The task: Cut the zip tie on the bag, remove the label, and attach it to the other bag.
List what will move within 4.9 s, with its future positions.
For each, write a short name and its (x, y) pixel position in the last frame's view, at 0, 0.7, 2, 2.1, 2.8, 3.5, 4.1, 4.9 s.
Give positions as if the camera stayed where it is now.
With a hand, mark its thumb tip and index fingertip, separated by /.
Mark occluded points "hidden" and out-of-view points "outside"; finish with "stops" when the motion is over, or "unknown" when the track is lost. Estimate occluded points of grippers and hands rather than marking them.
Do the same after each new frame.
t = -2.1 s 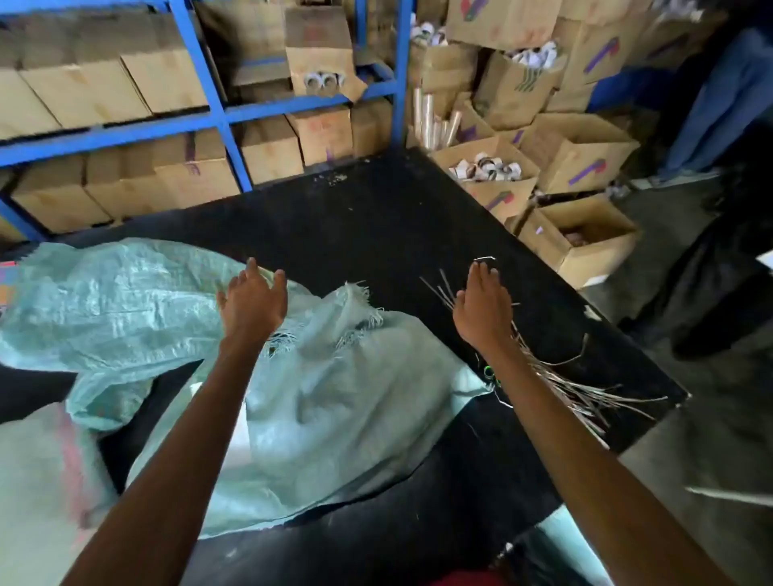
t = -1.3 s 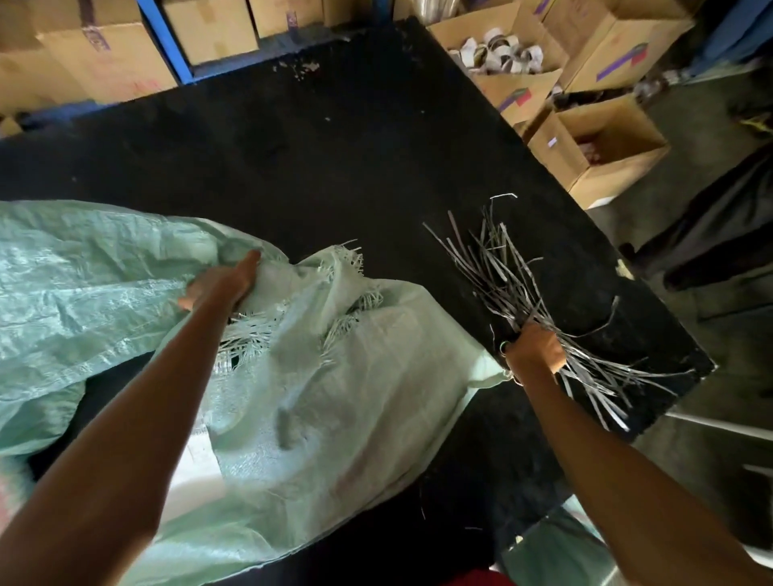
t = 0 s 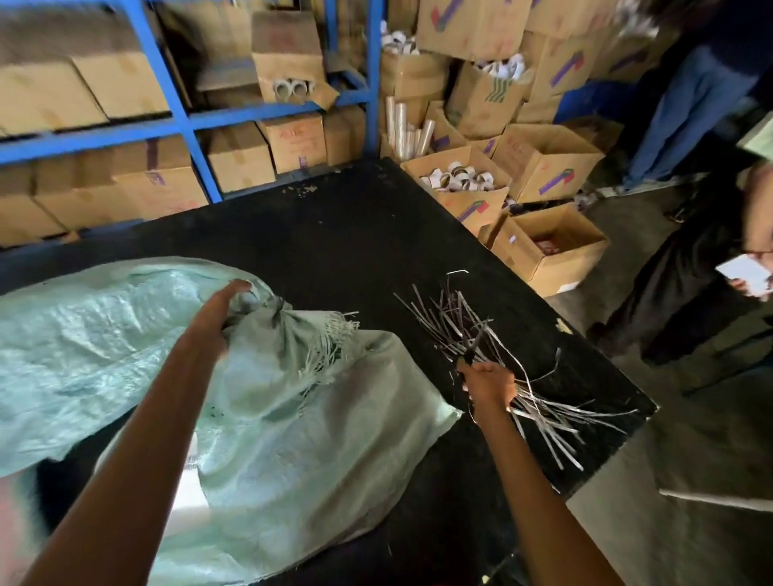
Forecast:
green woven sack: (248, 405) (225, 470) (217, 498) (219, 497) (211, 506) (210, 509) (208, 511) (211, 518)
scissors with black and green handles: (471, 348) (432, 370) (290, 489) (294, 484) (296, 487) (295, 498) (292, 499) (291, 514)
thin dark zip tie: (280, 312) (267, 355) (211, 452) stops
white printed label: (187, 489) (175, 573) hidden hidden hidden hidden hidden hidden
left hand: (253, 288)/(257, 302) (255, 330)/(250, 323) (206, 385)/(205, 372) (207, 386)/(205, 372) (205, 397)/(201, 387) (202, 402)/(200, 385) (198, 413)/(203, 397) (217, 413)/(213, 399)
right hand: (458, 364)/(464, 373) (421, 361)/(427, 369) (310, 463)/(309, 473) (315, 463)/(304, 465) (300, 497)/(332, 469) (305, 504)/(342, 470) (300, 506)/(341, 468) (294, 534)/(345, 467)

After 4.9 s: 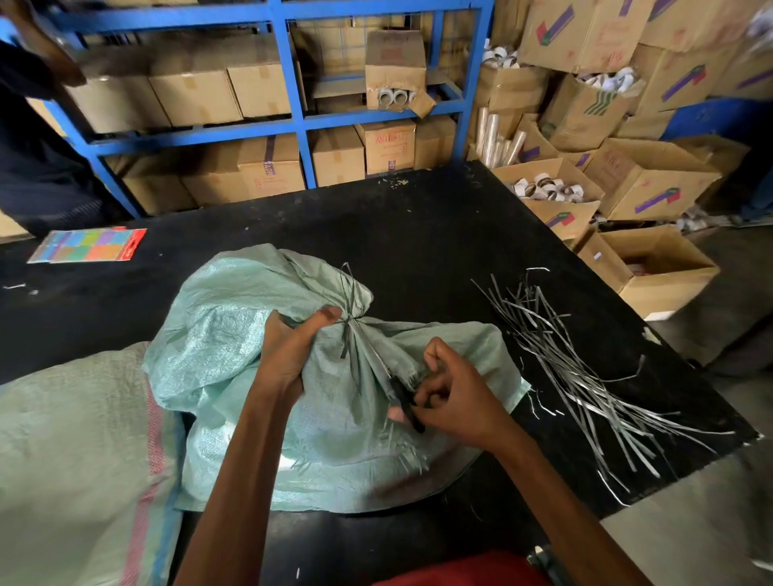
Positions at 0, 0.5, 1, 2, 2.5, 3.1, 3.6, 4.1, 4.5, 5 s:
scissors with black and green handles: (396, 384) (386, 379) (383, 384) (389, 383) (391, 381) (386, 365) (384, 355) (385, 354) (383, 361) (384, 362)
left hand: (340, 312)/(333, 307) (333, 313)/(329, 310) (334, 311)/(326, 317) (335, 311)/(336, 318) (341, 311)/(344, 321) (334, 312)/(337, 321) (338, 323)/(341, 347) (341, 322)/(336, 347) (339, 319)/(332, 345) (336, 317)/(338, 338)
right hand: (390, 412)/(435, 373) (381, 405)/(419, 375) (377, 410)/(416, 389) (387, 409)/(432, 387) (399, 405)/(433, 390) (383, 378)/(370, 366) (384, 362)/(377, 365) (380, 365)/(370, 367) (374, 379)/(395, 376) (383, 391)/(413, 382)

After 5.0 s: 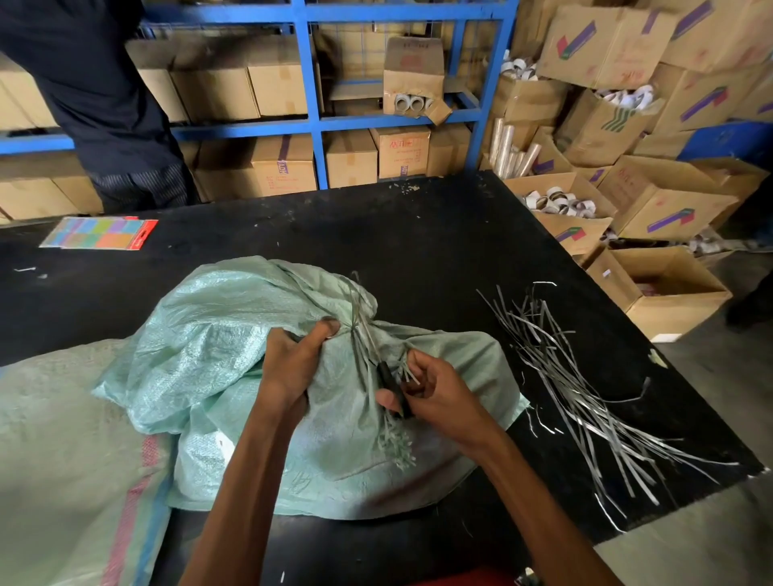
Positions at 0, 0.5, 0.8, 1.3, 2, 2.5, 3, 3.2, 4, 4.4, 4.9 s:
green woven sack: (312, 391) (306, 374) (305, 373) (323, 369) (327, 371) (321, 377) (327, 382) (327, 382) (310, 376) (308, 376) (327, 371)
scissors with black and green handles: (383, 369) (486, 333) (535, 370) (550, 382) (540, 390) stops
thin dark zip tie: (356, 324) (356, 324) (356, 324) (356, 324) (356, 324) (356, 324) (365, 323) (366, 324) (473, 422) (475, 520) hidden
left hand: (337, 320)/(338, 341) (354, 286)/(348, 298) (355, 277)/(337, 289) (361, 276)/(345, 289) (362, 278)/(340, 290) (363, 304)/(347, 316) (353, 322)/(334, 328) (354, 323)/(341, 333) (357, 314)/(340, 312) (356, 321)/(339, 318) (293, 329)/(288, 317)
right hand: (380, 398)/(411, 391) (476, 365)/(513, 364) (514, 383)/(545, 395) (544, 385)/(568, 390) (541, 380)/(552, 379) (422, 271)/(417, 266) (357, 337)/(365, 327) (370, 329)/(366, 326) (479, 434)/(493, 437) (482, 491)/(478, 492) (402, 433)/(389, 418)

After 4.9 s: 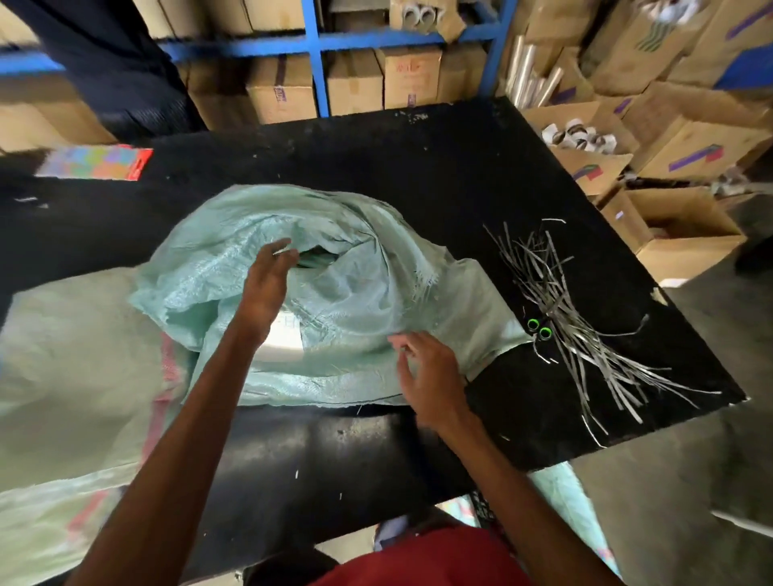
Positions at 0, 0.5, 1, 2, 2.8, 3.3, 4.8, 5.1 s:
green woven sack: (332, 300) (332, 300) (344, 294) (357, 304) (360, 306) (369, 290) (378, 288) (378, 288)
white printed label: (281, 337) (281, 337) (281, 337) (293, 286) (263, 262) (225, 319) (42, 328) (82, 345)
left hand: (297, 252)/(292, 242) (253, 318)/(259, 302) (290, 280)/(285, 264) (300, 258)/(312, 254) (265, 236)/(270, 240) (225, 257)/(243, 254) (34, 351)/(32, 321) (74, 370)/(70, 338)
right hand: (403, 353)/(392, 339) (322, 298)/(311, 276) (334, 239)/(336, 249) (337, 266)/(334, 259) (338, 261)/(335, 261) (309, 245)/(303, 247) (62, 346)/(73, 303) (94, 361)/(105, 322)

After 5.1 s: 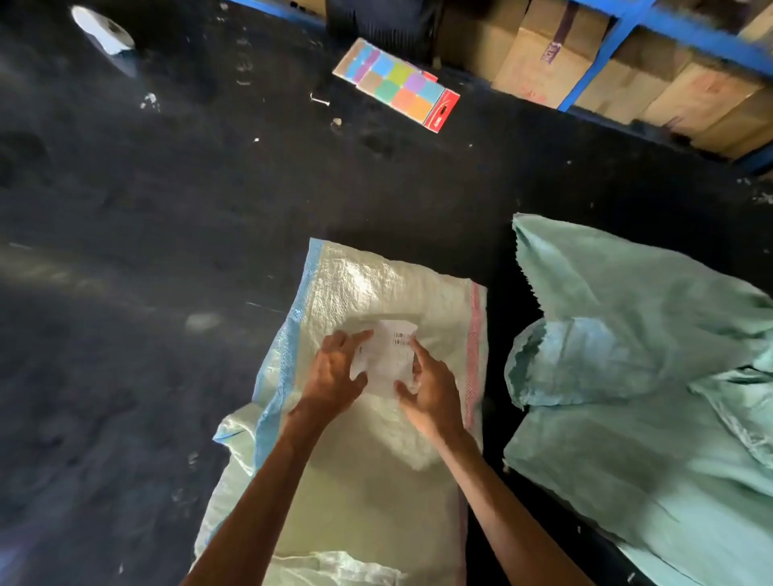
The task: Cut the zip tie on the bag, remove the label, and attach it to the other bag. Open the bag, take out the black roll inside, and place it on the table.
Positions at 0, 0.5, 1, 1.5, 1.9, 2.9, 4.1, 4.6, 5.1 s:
green woven sack: (652, 393) (652, 393) (652, 393) (652, 393) (652, 393) (677, 356) outside outside outside
white printed label: (386, 356) (386, 355) (385, 361) (402, 368) stops
left hand: (365, 376)/(366, 333) (367, 382)/(379, 317) (365, 400)/(371, 311) (499, 354)/(477, 305) (629, 348)/(565, 363) (727, 294)/(762, 286) outside unknown
right hand: (394, 383)/(412, 338) (397, 379)/(407, 322) (390, 402)/(408, 317) (583, 379)/(620, 326) outside outside outside unknown

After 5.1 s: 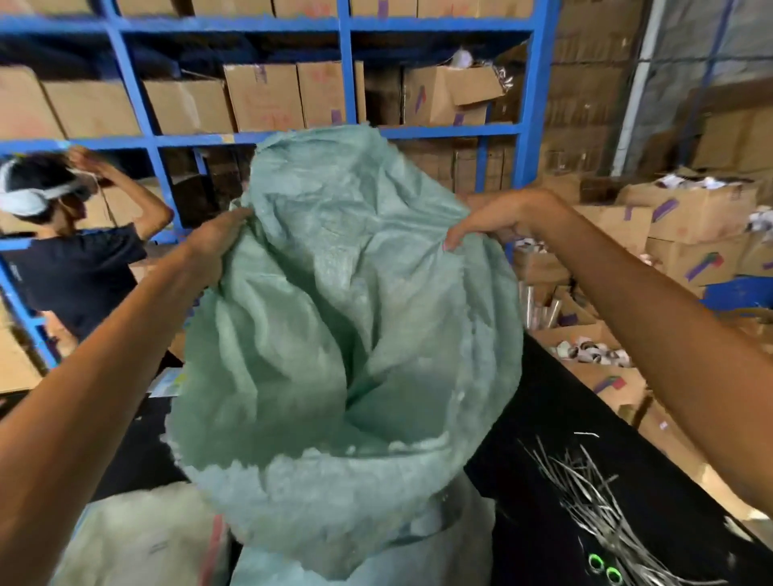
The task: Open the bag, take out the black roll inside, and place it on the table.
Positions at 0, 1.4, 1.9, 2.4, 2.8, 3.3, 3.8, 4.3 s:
green woven sack: (350, 387) (379, 421) (377, 451) (374, 437) (370, 429) (376, 423) (360, 458) (362, 456)
right hand: (441, 248)/(442, 232) (457, 331)/(415, 313) (390, 349)/(395, 349) (475, 304)/(456, 288) (479, 291)/(485, 287) (446, 305)/(440, 306) (491, 336)/(495, 320) (465, 324)/(451, 328)

